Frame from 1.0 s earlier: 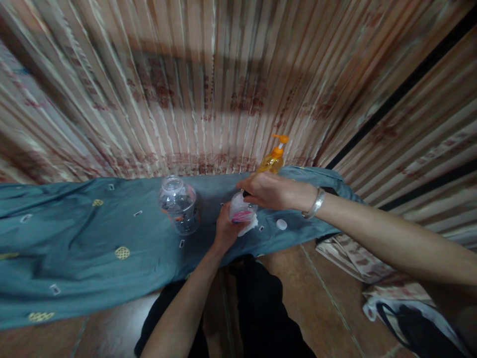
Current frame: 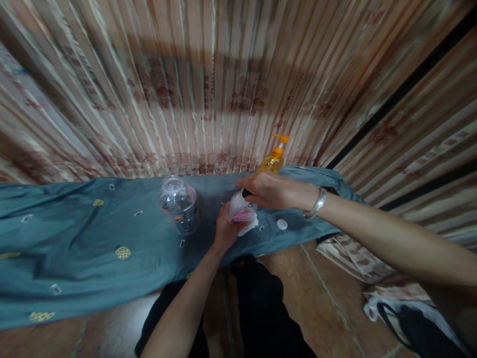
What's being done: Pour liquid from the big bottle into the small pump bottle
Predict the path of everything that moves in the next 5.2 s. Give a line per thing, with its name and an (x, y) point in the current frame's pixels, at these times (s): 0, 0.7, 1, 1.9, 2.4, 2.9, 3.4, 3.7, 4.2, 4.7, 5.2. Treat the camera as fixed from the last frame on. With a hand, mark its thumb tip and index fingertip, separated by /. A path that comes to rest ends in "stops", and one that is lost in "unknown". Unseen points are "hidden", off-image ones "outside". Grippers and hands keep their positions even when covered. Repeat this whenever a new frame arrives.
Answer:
small pink-labeled bottle with black pump: (240, 209) (240, 209) (240, 209) (229, 204) (229, 205) (228, 206) (234, 211) (229, 207) (235, 211) (238, 211) (233, 207)
white tissue: (250, 224) (250, 224) (250, 224) (244, 221) (250, 201) (242, 200) (252, 208) (247, 209) (250, 203) (253, 202) (245, 203)
left hand: (248, 220)/(235, 206) (248, 221)/(236, 206) (248, 220)/(236, 206) (238, 219)/(224, 206) (243, 220)/(226, 208) (241, 218)/(225, 205) (241, 227)/(231, 207) (237, 219)/(225, 205) (234, 225)/(228, 208) (240, 228)/(233, 204) (248, 218)/(229, 196)
right hand: (246, 197)/(237, 193) (245, 197)/(237, 190) (242, 195)/(238, 186) (244, 218)/(243, 210) (246, 200)/(250, 200) (243, 214)/(233, 196) (246, 205)/(236, 196) (244, 209)/(237, 196) (248, 208)/(240, 190) (250, 215)/(246, 193) (250, 219)/(239, 198)

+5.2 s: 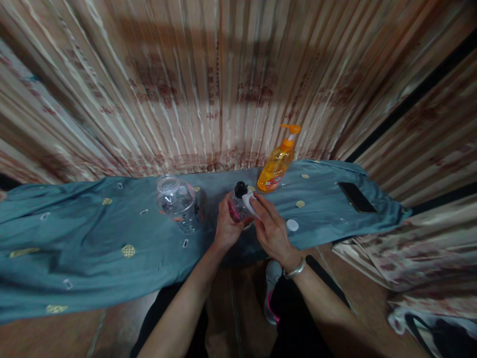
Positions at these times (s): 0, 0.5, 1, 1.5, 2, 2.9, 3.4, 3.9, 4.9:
small pink-labeled bottle with black pump: (238, 206) (238, 205) (239, 204) (241, 205) (245, 204) (242, 202) (234, 197) (231, 197) (270, 187)
white tissue: (249, 203) (252, 202) (249, 200) (253, 199) (251, 199) (254, 203) (252, 219) (254, 224) (260, 231)
right hand: (255, 219)/(242, 197) (256, 217)/(244, 197) (255, 216)/(243, 195) (256, 213)/(246, 193) (256, 215)/(244, 197) (252, 213)/(243, 197) (250, 213)/(247, 212) (258, 219)/(248, 210) (263, 207)/(266, 194)

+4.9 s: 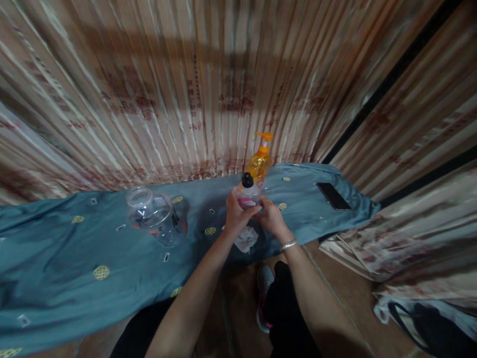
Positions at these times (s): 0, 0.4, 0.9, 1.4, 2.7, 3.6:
small pink-labeled bottle with black pump: (248, 194) (262, 191) (265, 187) (264, 187) (221, 206) (221, 206)
big clear plastic bottle: (154, 218) (154, 218) (154, 218) (154, 218) (169, 208) (193, 216)
white bottle cap: (276, 228) (276, 228) (276, 228) (276, 228) (179, 197) (192, 205)
left hand: (259, 207)/(243, 188) (263, 204)/(253, 185) unknown
right hand: (249, 213)/(250, 200) (262, 205)/(260, 196) (266, 203)/(266, 196) (264, 203)/(264, 193) (185, 209)/(174, 192) (201, 209)/(199, 209)

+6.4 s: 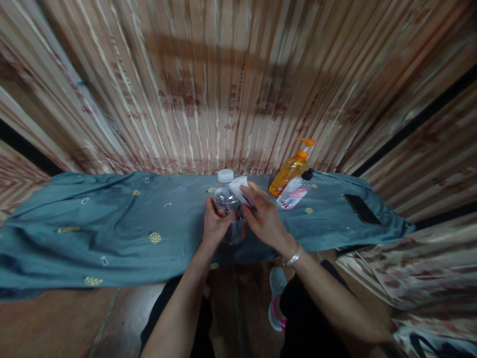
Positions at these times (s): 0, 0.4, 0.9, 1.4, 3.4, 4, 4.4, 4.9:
big clear plastic bottle: (229, 207) (220, 210) (233, 212) (216, 204) hidden (201, 201) (202, 200) (207, 204)
white bottle cap: (225, 176) (250, 184) (262, 196) (203, 172) hidden (198, 179) stops
white tissue: (239, 188) (220, 194) (231, 204) (239, 213) (268, 223) (262, 217) (262, 217) (267, 223)
left hand: (236, 210)/(220, 200) (230, 213)/(217, 194) (241, 221)/(228, 198) (227, 202)/(210, 197) unknown
right hand: (241, 206)/(232, 189) (229, 203)/(219, 202) unknown

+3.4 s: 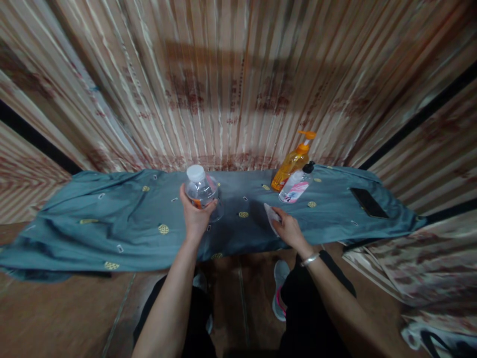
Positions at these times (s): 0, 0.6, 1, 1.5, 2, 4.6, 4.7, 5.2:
smartphone: (369, 202) (369, 202) (369, 202) (369, 202) (369, 202) hidden (316, 234) (250, 206)
right hand: (271, 220)/(265, 209) (267, 218)/(262, 207) (265, 218)/(262, 206) (269, 213)/(263, 206) (239, 247)/(228, 239) unknown

